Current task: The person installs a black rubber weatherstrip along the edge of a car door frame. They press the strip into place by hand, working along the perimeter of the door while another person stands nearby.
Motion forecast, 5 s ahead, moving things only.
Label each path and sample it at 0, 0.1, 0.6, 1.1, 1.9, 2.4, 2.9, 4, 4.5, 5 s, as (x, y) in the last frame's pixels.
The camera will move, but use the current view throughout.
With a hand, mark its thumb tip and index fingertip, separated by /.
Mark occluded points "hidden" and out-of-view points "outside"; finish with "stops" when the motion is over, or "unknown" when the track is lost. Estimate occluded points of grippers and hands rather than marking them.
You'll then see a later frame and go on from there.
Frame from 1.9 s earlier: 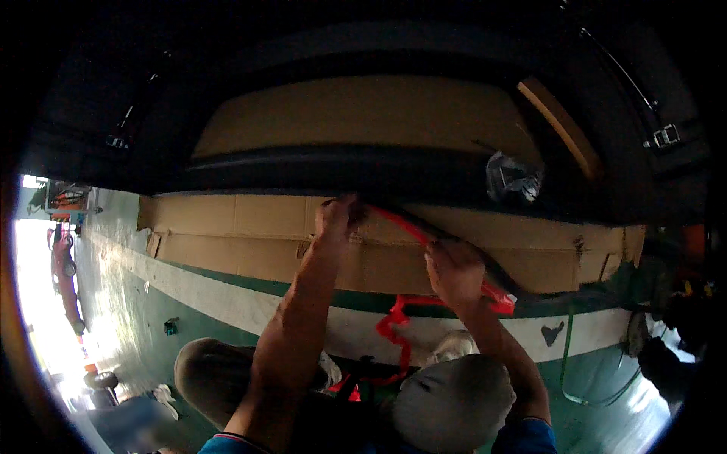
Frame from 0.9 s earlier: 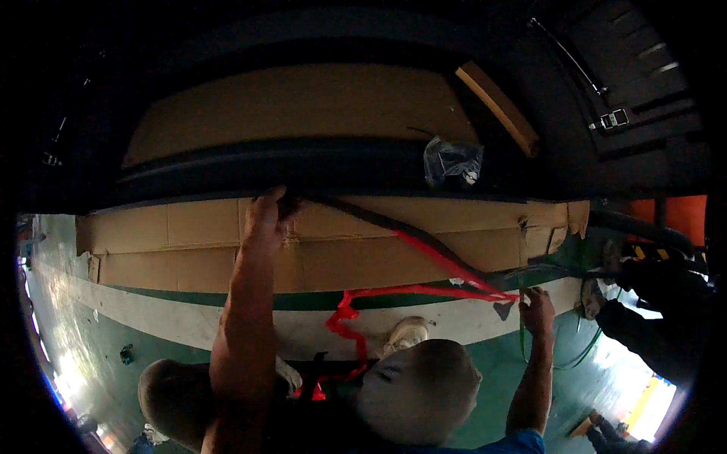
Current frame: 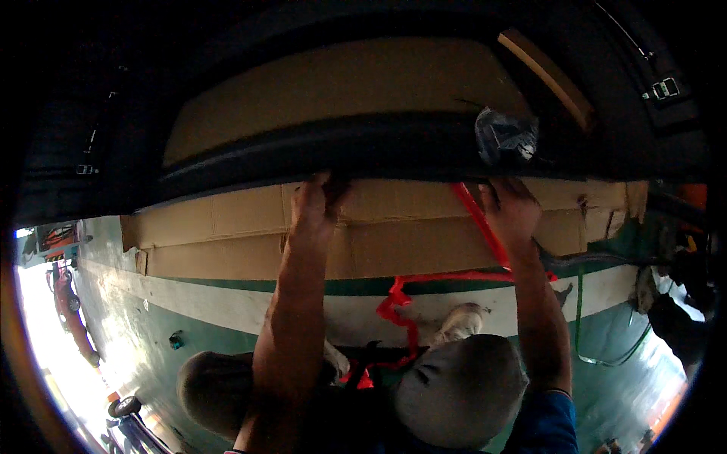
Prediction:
black rubber weatherstrip: (409, 176) (414, 175) (418, 173) (416, 171) (463, 178) (490, 191) (501, 204) (515, 223) (508, 189) (510, 177)
red backing tape: (437, 276) (437, 276) (437, 276) (437, 276) (437, 276) (445, 273) (450, 273) (470, 274) stops
left hand: (325, 169)/(329, 161) (327, 170)/(331, 164) (358, 162)/(359, 156) (296, 162)/(302, 161) (407, 170)/(408, 160) (414, 162)/(414, 155) (412, 164)/(411, 157) stops
right hand: (484, 186)/(492, 178) (484, 185)/(491, 177) (486, 182)/(491, 177) (483, 181)/(489, 179) (483, 184)/(489, 177) (483, 217)/(493, 210) (518, 248)/(521, 243) (566, 272)/(572, 258) (539, 217)/(545, 208) (545, 193)/(551, 188)

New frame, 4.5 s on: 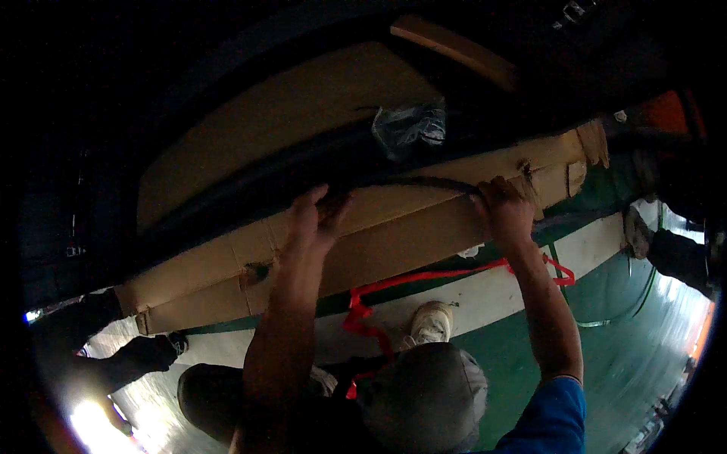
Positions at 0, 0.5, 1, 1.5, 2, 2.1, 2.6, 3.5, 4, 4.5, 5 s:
black rubber weatherstrip: (432, 182) (431, 168) (431, 164) (425, 164) (432, 165) (429, 165) (441, 164) (505, 193) (504, 207) (495, 209) (492, 205)
left hand: (325, 184)/(327, 177) (323, 184)/(327, 177) (325, 185)/(328, 175) (342, 179)/(347, 171) (388, 216)/(386, 184) (383, 223)/(382, 190) (338, 238)/(354, 207) (434, 175)/(432, 160) (424, 164)/(424, 152) (424, 166)/(421, 158) (426, 160)/(423, 154)
right hand: (477, 199)/(483, 187) (477, 172)/(484, 165) (474, 160)/(486, 158) (471, 160)/(484, 157) (473, 164)/(485, 161) (472, 164)/(486, 162) (472, 162)/(485, 161) (543, 205)/(551, 191) (544, 243)/(551, 226) (546, 240)/(545, 227) (512, 190)/(505, 176)

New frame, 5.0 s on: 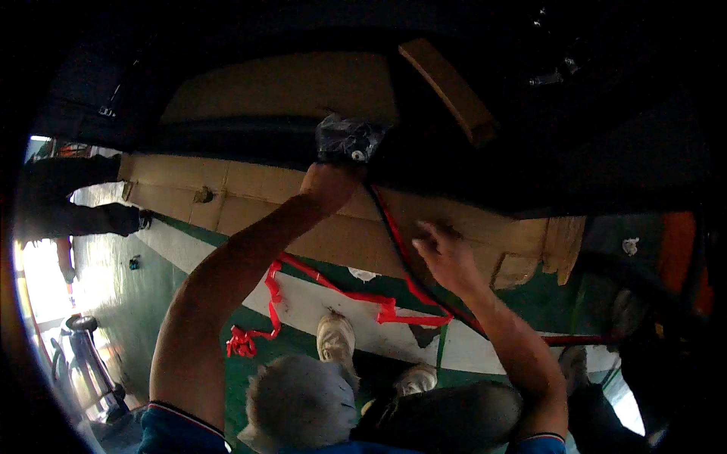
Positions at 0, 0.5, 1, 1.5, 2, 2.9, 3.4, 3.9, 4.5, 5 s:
black rubber weatherstrip: (398, 247) (400, 241) (392, 238) (409, 249) (455, 248) (446, 236) (458, 243) (460, 243) (465, 244) (459, 247)
red backing tape: (358, 296) (384, 302) (377, 300) (375, 298) (405, 286) (396, 284) (415, 293) (425, 294) stops
left hand: (352, 178)/(355, 172) (364, 186)/(367, 178) (349, 184)/(355, 170) (380, 207)/(380, 207) (392, 194)/(397, 203) (387, 196)/(387, 195) (404, 196)/(403, 189) (410, 199)/(410, 191) (421, 203)/(416, 193) (416, 202)/(407, 192)
right hand: (417, 243)/(423, 227) (446, 257)/(449, 246) (410, 273)/(435, 239) (426, 262)/(435, 256) (534, 268)/(536, 255) (470, 225)/(471, 216) (493, 238)/(491, 223) (501, 236)/(503, 229) (501, 249)/(502, 246) (496, 254)/(499, 253)

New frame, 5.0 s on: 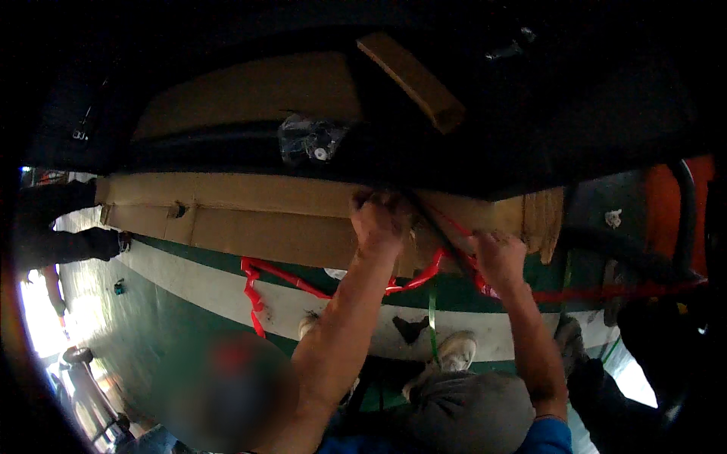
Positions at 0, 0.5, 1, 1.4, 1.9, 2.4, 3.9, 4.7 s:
black rubber weatherstrip: (441, 236) (447, 235) (445, 239) (429, 219) (413, 197) (431, 205) (431, 230) (432, 232)
left hand: (393, 193)/(383, 184) (384, 187)/(384, 178) (370, 190)/(375, 181) (375, 191)/(379, 181) (278, 173)/(282, 166) (274, 177)/(280, 174) (414, 214)/(408, 205) (414, 216)/(410, 204)
right hand: (480, 240)/(482, 239) (519, 246)/(521, 240) (492, 330)/(491, 312) (433, 228)/(439, 213) (431, 222)/(438, 208) (434, 223)/(441, 211) (423, 211)/(413, 198) (421, 215)/(413, 198)

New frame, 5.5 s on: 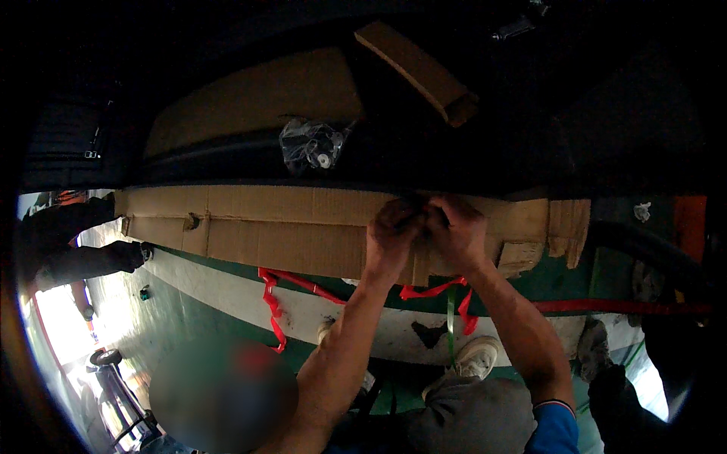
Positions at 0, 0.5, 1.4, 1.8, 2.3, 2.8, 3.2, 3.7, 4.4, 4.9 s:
black rubber weatherstrip: (429, 216) (431, 216) (446, 234) (451, 239) (462, 238) (464, 235) (454, 227) (460, 211) (478, 205) (482, 203)
red backing tape: (418, 294) (418, 294) (422, 293) (425, 289) (430, 287) stops
left hand: (420, 218)/(414, 202) (423, 218)/(417, 200) (424, 219)/(419, 207) (422, 216)/(415, 204) (422, 214)/(415, 207) (422, 211)/(416, 202) (400, 208)/(399, 200) (359, 190)/(358, 186) (405, 201)/(405, 190) (422, 198)/(420, 187)
right hand: (428, 216)/(431, 200) (433, 216)/(431, 198) (465, 219)/(466, 208) (482, 232)/(491, 225) (535, 258)/(540, 241) (512, 267)/(528, 248) (470, 256)/(485, 239) (486, 237)/(496, 219) (497, 219)/(505, 202) (498, 217)/(508, 204)

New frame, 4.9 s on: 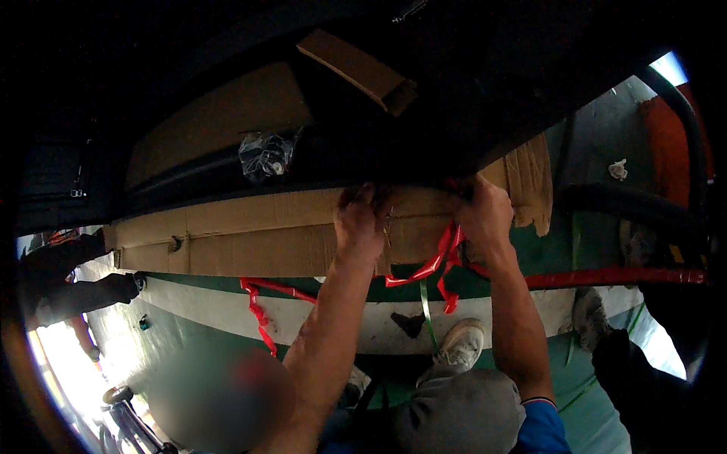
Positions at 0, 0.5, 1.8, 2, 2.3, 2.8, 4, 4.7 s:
black rubber weatherstrip: (437, 185) (432, 185) (454, 210) (454, 210) (451, 210) (450, 207) (452, 209) (471, 209)
red backing tape: (418, 276) (418, 276) (429, 264) (430, 265) (431, 262) (429, 261) (439, 256) (535, 294)
left hand: (376, 189)/(374, 179) (374, 196)/(371, 186) (420, 180)/(418, 177) stops
right hand: (457, 196)/(465, 182) (454, 199)/(458, 182) (465, 203)/(458, 195) (463, 202)/(458, 193) (484, 201)/(494, 197) (478, 206)/(479, 188) (448, 293)/(438, 270) (518, 413)/(521, 412)

